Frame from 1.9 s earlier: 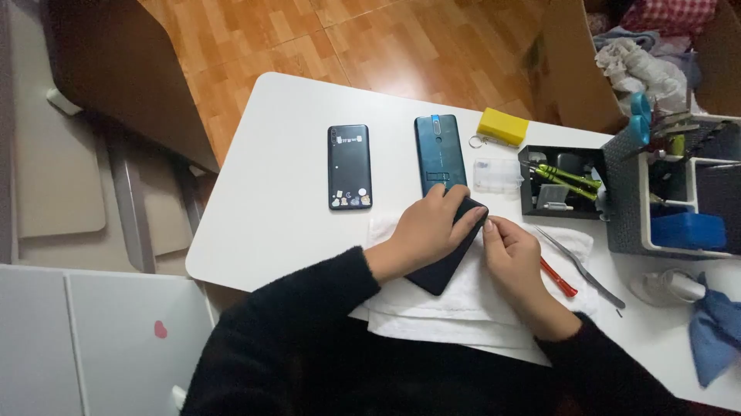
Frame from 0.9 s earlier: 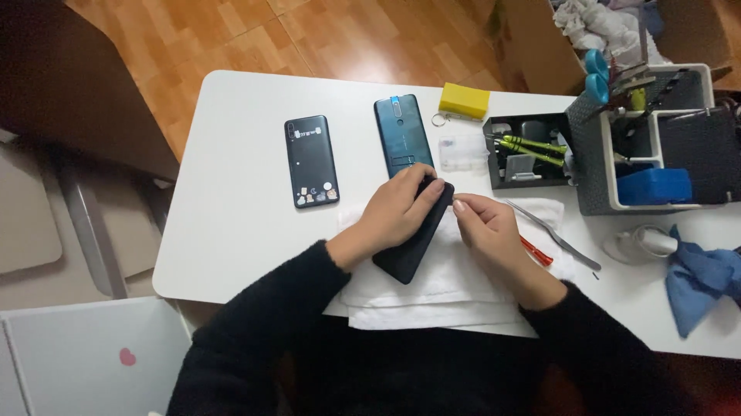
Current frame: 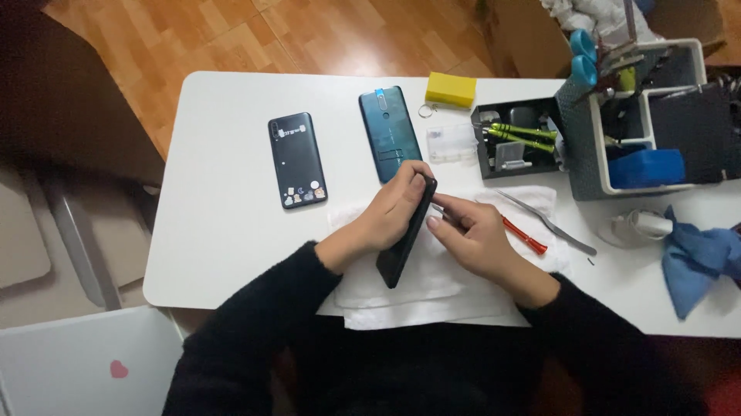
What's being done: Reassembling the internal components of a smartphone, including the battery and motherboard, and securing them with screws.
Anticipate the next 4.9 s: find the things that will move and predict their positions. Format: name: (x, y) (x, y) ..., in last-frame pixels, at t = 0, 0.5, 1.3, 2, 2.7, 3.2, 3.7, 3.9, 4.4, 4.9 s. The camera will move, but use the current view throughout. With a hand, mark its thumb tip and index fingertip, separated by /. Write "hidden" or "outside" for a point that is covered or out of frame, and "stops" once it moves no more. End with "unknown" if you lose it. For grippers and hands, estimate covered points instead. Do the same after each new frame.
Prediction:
black smartphone body: (408, 235) (410, 230) (405, 221) (435, 187) (415, 175) (425, 181) (438, 197) (438, 197) (438, 190) (423, 204)
black phone back cover: (405, 235) (409, 230) (405, 221) (434, 187) (413, 175) (423, 181) (436, 197) (435, 197) (438, 190) (423, 204)
left hand: (415, 174)/(431, 177) (397, 175)/(420, 170) (391, 160)/(402, 154) (446, 227)/(436, 135) (419, 179)/(402, 134) (448, 230)/(396, 116) (460, 245)/(426, 133) (458, 244)/(425, 136) (443, 235)/(419, 131) (448, 221)/(413, 159)
right hand: (433, 220)/(427, 197) (418, 250)/(414, 197) (413, 269)/(410, 187) (427, 242)/(432, 169) (475, 196)/(457, 196) (465, 203)/(456, 197) (458, 210)/(453, 199) (461, 207)/(454, 198) (469, 204)/(457, 198) (457, 209)/(451, 205)

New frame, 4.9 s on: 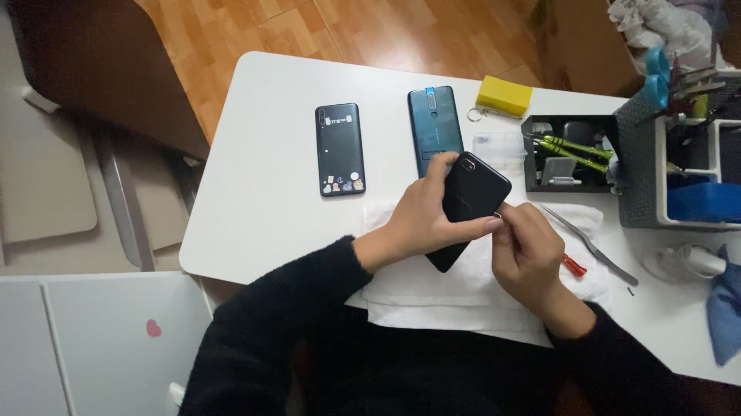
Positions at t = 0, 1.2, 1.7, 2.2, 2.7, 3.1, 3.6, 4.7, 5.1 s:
black smartphone body: (465, 208) (465, 216) (462, 215) (463, 216) (468, 221) (464, 215) (463, 215) (465, 233) (462, 229)
black phone back cover: (465, 208) (465, 216) (462, 215) (463, 216) (468, 221) (464, 215) (463, 215) (465, 233) (462, 229)
left hand: (493, 229)/(461, 161) (494, 229)/(465, 175) (492, 226)/(462, 174) (495, 229)/(466, 176) (494, 245)/(472, 180) (495, 225)/(462, 173) (492, 229)/(461, 173) (494, 249)/(471, 188) (490, 225)/(479, 175)
right hand: (499, 218)/(492, 213) (519, 207)/(509, 181) (521, 208)/(509, 177) (523, 210)/(509, 179) (527, 210)/(506, 180) (526, 210)/(511, 183) (517, 207)/(503, 186) (532, 207)/(516, 182) (525, 204)/(516, 179)

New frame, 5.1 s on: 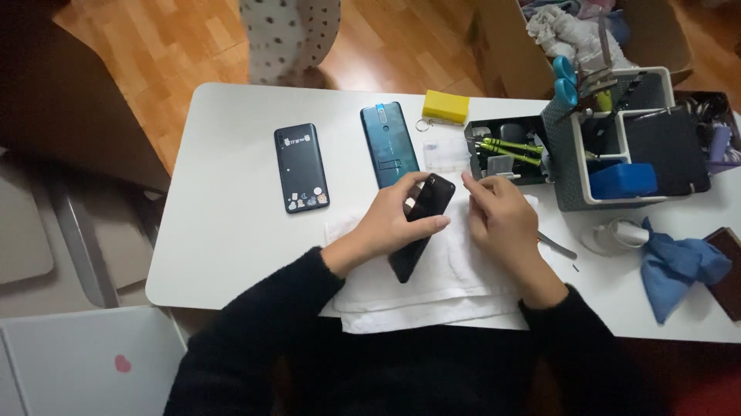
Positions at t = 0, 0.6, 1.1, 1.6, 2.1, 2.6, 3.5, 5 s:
black smartphone body: (421, 226) (431, 251) (435, 281) (437, 289) (441, 304) (443, 305) (431, 297) (432, 297)
black phone back cover: (421, 226) (431, 251) (435, 281) (437, 289) (441, 304) (443, 305) (431, 297) (432, 297)
left hand: (444, 219)/(431, 176) (452, 262)/(458, 189) (459, 290)/(455, 209) (459, 316)/(462, 220) (466, 334)/(472, 241) (463, 326)/(464, 241) (452, 297)/(445, 234) (453, 301)/(450, 238)
right hand: (475, 198)/(464, 176) (450, 237)/(452, 195) (446, 266)/(447, 216) (446, 284)/(451, 234) (452, 290)/(459, 249) (463, 282)/(462, 248) (457, 264)/(449, 242) (456, 264)/(449, 248)

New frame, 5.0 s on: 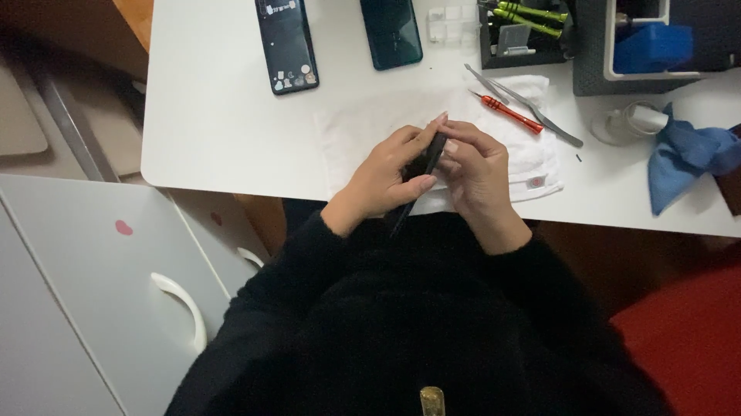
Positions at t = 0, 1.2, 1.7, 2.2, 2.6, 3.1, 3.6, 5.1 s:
black smartphone body: (419, 179) (432, 180) (433, 180) (439, 190) (432, 175) (432, 181) (441, 193) (441, 211)
black phone back cover: (419, 179) (432, 180) (433, 180) (439, 190) (430, 175) (431, 181) (440, 193) (439, 211)
left hand: (439, 182)/(442, 116) (443, 211)/(452, 133) (447, 214)/(453, 134) (446, 226)/(454, 145) (440, 211)/(441, 129) (441, 224)/(439, 134) (443, 236)/(449, 151) (444, 256)/(455, 179)
right hand: (446, 144)/(441, 129) (453, 170)/(454, 149) (453, 162)/(458, 157) (477, 158)/(452, 119) (433, 201)/(442, 121) (431, 202)/(444, 134) (449, 178)/(448, 154) (459, 179)/(457, 170)

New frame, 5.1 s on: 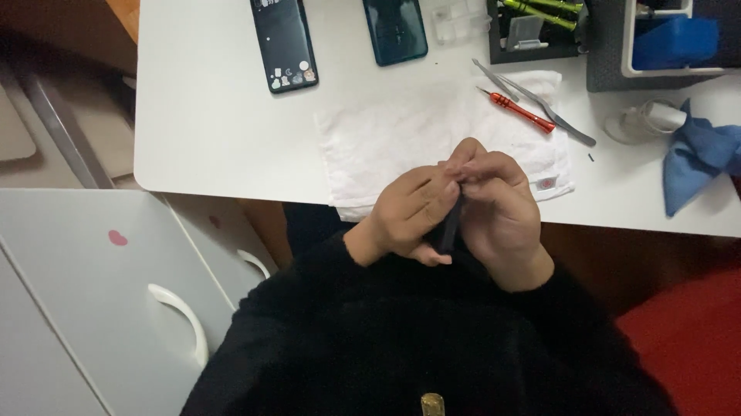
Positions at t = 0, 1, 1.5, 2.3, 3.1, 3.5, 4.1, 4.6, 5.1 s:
black smartphone body: (450, 220) (455, 136) (423, 148) (437, 172) (443, 174) (448, 171) (466, 175) (466, 176) (454, 140)
black phone back cover: (448, 220) (453, 136) (421, 148) (436, 172) (441, 174) (443, 171) (441, 168) (425, 133) (365, 106)
left hand: (453, 267)/(465, 186) (484, 211)/(497, 194) (453, 231)/(397, 73) (456, 252)/(430, 101) (460, 249)/(433, 103) (459, 248)/(440, 103) (463, 238)/(454, 101) (389, 143)/(399, 86) (328, 99)/(340, 74)
right hand: (469, 186)/(468, 178) (488, 171)/(459, 117) (440, 211)/(446, 113) (439, 189)/(458, 97) (430, 114)/(430, 85) (444, 107)/(432, 90) (468, 93)/(449, 85) (465, 118)/(466, 108) (506, 97)/(496, 79)

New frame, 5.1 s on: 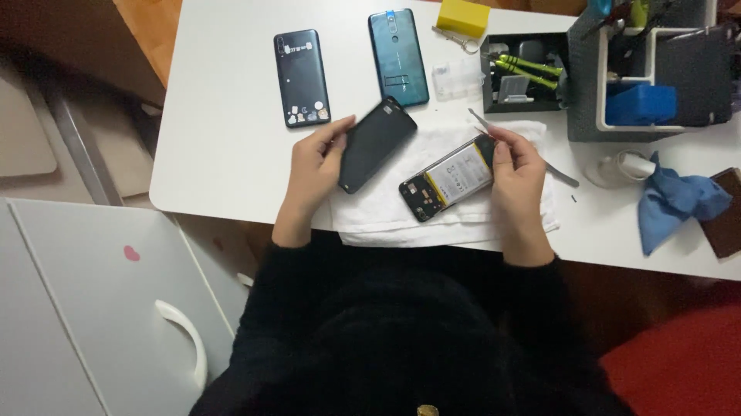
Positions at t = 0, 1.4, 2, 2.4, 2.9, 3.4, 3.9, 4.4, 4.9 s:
black smartphone body: (452, 178) (427, 175) (429, 176) (429, 176) (424, 174) (432, 172) (428, 176) (428, 176) hidden
black phone back cover: (374, 144) (333, 91) (333, 91) (333, 91) (333, 91) (333, 91) (333, 91) (324, 56) (384, 118)
left hand: (340, 136)/(353, 115) (409, 204)/(402, 142) (415, 201)/(400, 188) (405, 199)/(397, 179) (444, 207)/(445, 193) (375, 206)/(370, 153) (383, 188)/(362, 160) (311, 93)/(313, 78) (395, 158)/(389, 140)
right hand: (498, 143)/(490, 128) (484, 155)/(473, 143) (436, 195)/(428, 180) (435, 198)/(428, 185) (455, 206)/(449, 182) (387, 202)/(372, 190) (490, 209)/(490, 198) (483, 167)/(479, 156) (388, 132)/(376, 111)

